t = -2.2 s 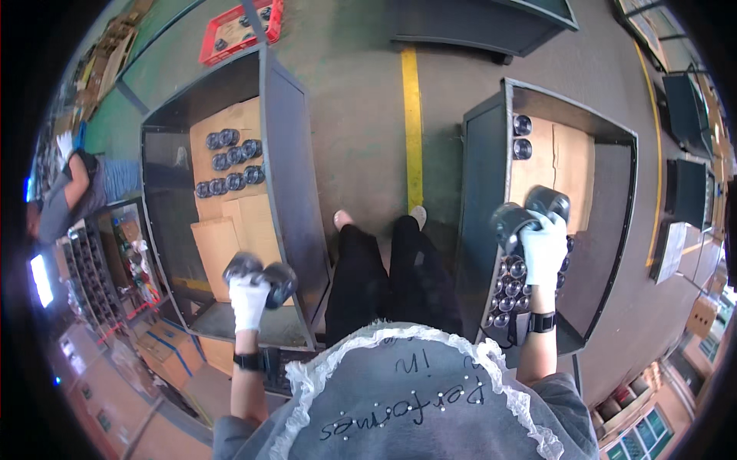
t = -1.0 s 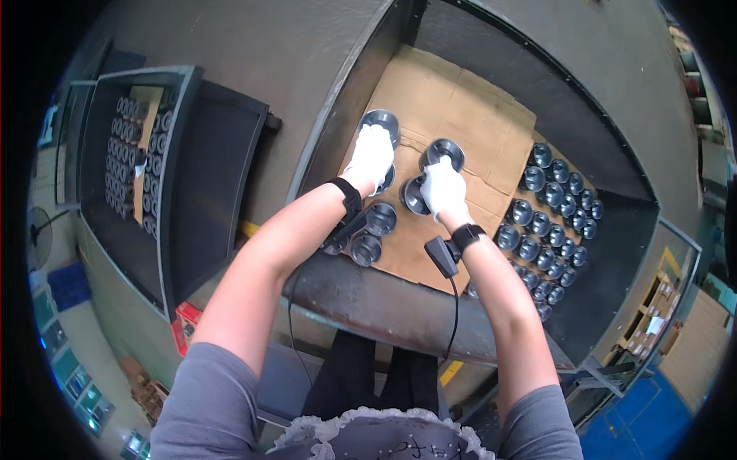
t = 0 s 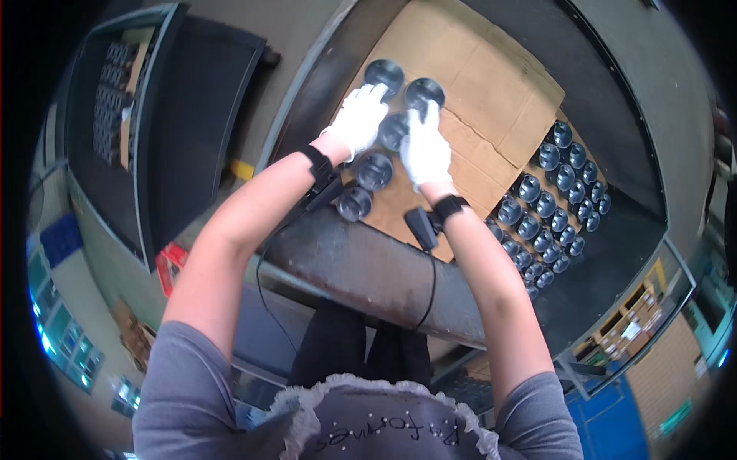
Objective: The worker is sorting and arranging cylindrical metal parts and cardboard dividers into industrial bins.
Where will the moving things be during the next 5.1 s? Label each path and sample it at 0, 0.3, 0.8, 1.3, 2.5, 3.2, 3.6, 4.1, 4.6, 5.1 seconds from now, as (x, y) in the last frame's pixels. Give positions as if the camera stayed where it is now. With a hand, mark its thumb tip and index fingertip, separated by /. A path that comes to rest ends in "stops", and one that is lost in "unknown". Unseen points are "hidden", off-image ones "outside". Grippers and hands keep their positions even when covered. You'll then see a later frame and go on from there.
large cardboard sheet with flaps: (332, 409) (332, 409) (332, 409) (332, 409) (332, 409) (332, 409) (332, 409) (332, 409) (327, 389) (320, 421)
smaller flat cardboard sheet: (344, 391) (344, 391) (344, 391) (344, 391) (344, 391) (344, 391) (344, 391) (343, 391) (332, 381) (328, 407)
left hand: (380, 111)/(385, 99) (267, 275)/(271, 258) (344, 390)/(339, 383) (398, 403)/(396, 400) (425, 390)/(426, 387) (340, 381)/(337, 378) (325, 373)/(321, 370) (325, 368)/(325, 365) (322, 355)/(321, 353) (330, 399)/(331, 398)
right hand: (411, 136)/(417, 116) (478, 248)/(485, 226) (455, 335)/(451, 323) (405, 333)/(403, 322) (344, 317)/(346, 311) (277, 370)/(270, 370) (280, 370)/(276, 369) (281, 367)/(278, 366) stops

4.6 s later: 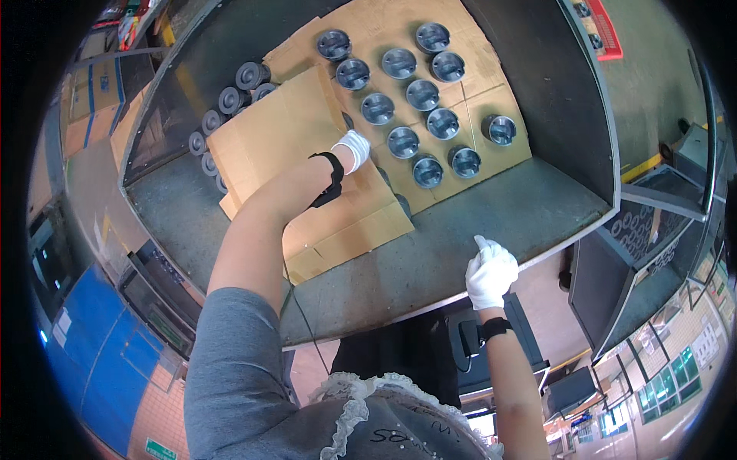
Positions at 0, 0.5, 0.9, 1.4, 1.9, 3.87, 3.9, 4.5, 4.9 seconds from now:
large cardboard sheet with flaps: (343, 228) (318, 262) (397, 416) outside (456, 433) (416, 363) (415, 360) (415, 359) (407, 365)
smaller flat cardboard sheet: (280, 136) (249, 160) (265, 386) outside outside (440, 459) (439, 458) (435, 453) (436, 452)
left hand: (356, 157)/(357, 152) (298, 209)/(298, 206) outside unknown
right hand: (483, 254)/(481, 238) (476, 250)/(476, 242) (472, 328)/(483, 303) (501, 439)/(522, 429) (403, 451)/(407, 446) (381, 362)/(378, 357) (382, 357)/(378, 351) (387, 360)/(387, 354) (374, 370)/(372, 363)

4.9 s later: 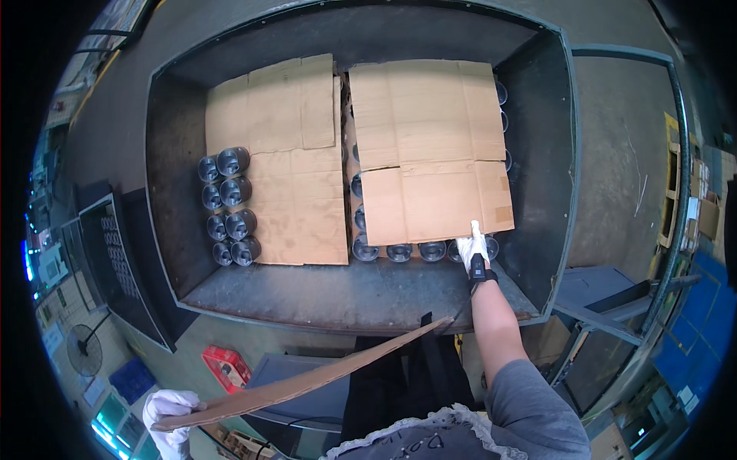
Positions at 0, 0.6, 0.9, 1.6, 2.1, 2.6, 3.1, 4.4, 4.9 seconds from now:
large cardboard sheet with flaps: (431, 149) (394, 161) (400, 131) (412, 128) (417, 125) (416, 127) (422, 126) stops
smaller flat cardboard sheet: (299, 385) (270, 425) (280, 417) (312, 382) (303, 381) (317, 372) (334, 382) (290, 424) (309, 380)
left hand: (187, 423)/(184, 405) (199, 451)/(195, 436) (207, 444)/(202, 436) (218, 440)/(209, 436) (213, 455)/(225, 432) outside/(229, 432) (232, 451)/(220, 441) (216, 452)/(220, 449) (210, 445)/(223, 418)
right hand: (475, 221)/(474, 216) (532, 185)/(525, 173) (503, 132)/(511, 129) (454, 189)/(452, 197) (463, 183)/(463, 184) (460, 189)/(453, 192) (463, 188)/(459, 190) (457, 199)/(451, 202) (445, 192)/(445, 197)

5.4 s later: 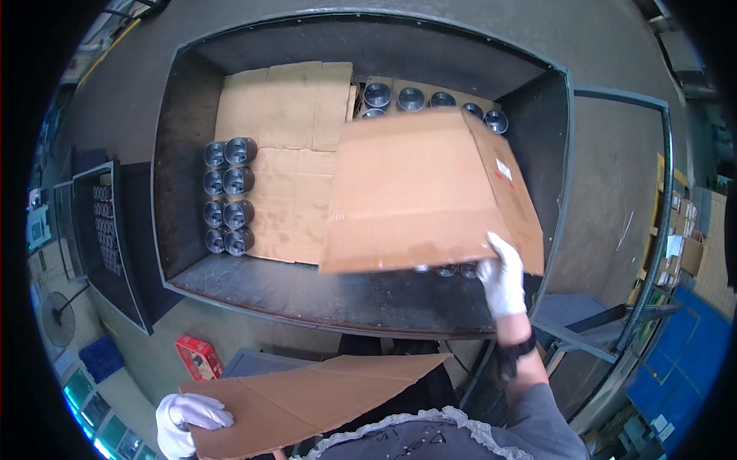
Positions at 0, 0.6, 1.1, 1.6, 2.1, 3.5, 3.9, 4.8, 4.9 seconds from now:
large cardboard sheet with flaps: (428, 193) (407, 128) (398, 141) (436, 150) (418, 147) (432, 135) stops
smaller flat cardboard sheet: (309, 398) (297, 405) (321, 343) (332, 343) (356, 353) (393, 193) (403, 198) (424, 227) (424, 228)
left hand: (204, 451)/(213, 411) (206, 451)/(212, 427) (213, 455)/(220, 407) (209, 429)/(225, 403) (206, 451)/(223, 415) (295, 245)/(312, 227) (328, 231)/(323, 218) (356, 259)/(349, 245) (355, 258)/(349, 244)
right hand: (496, 236)/(488, 236) (460, 186)/(452, 184) (437, 204)/(444, 201) (466, 223)/(474, 218) (449, 213)/(452, 213) (504, 253)/(498, 249) (462, 238)/(470, 236) (473, 270)/(482, 266) (474, 271)/(482, 267)

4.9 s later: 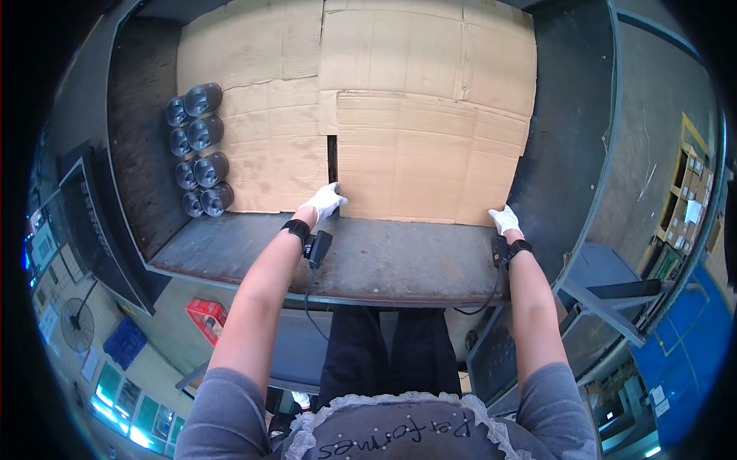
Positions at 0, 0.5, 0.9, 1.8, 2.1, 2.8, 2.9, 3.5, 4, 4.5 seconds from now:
large cardboard sheet with flaps: (428, 55) (428, 55) (428, 55) (390, 62) (385, 65) (367, 69) (374, 74) (374, 74) (374, 74) hidden
left hand: (345, 203)/(338, 186) (347, 151)/(348, 145) (260, 266)/(260, 252) (407, 387)/(409, 384) (400, 379)/(404, 376) (392, 372)/(395, 368) (391, 371)/(394, 367) (377, 369)/(375, 362) (381, 356)/(384, 350) (398, 363)/(398, 357)
right hand: (487, 211)/(496, 206) (479, 169)/(475, 146) (460, 220)/(458, 212) (334, 124)/(328, 120) (337, 125)/(336, 123) (344, 131)/(346, 129) (344, 133)/(346, 130) (448, 204)/(454, 202) (373, 129)/(370, 123) (245, 310)/(230, 304)

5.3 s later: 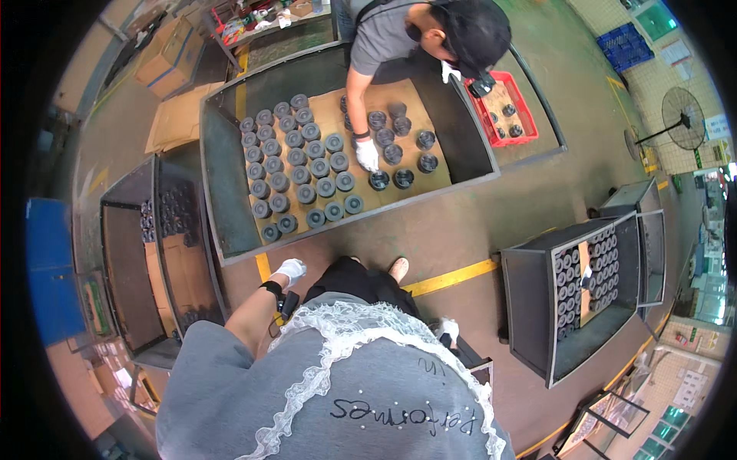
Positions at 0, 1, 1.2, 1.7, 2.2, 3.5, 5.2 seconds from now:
left hand: (306, 274)/(305, 273) (363, 245)/(357, 245) (368, 245)/(361, 244) (352, 249)/(345, 248) (340, 258)/(334, 257) (344, 264)/(343, 260) (343, 269)/(341, 269)
right hand: (440, 329)/(443, 324) (492, 280)/(491, 280) (498, 296)/(500, 297) (463, 292)/(463, 290) (457, 290)/(456, 291) (461, 295)/(462, 294) (454, 296)/(454, 296)

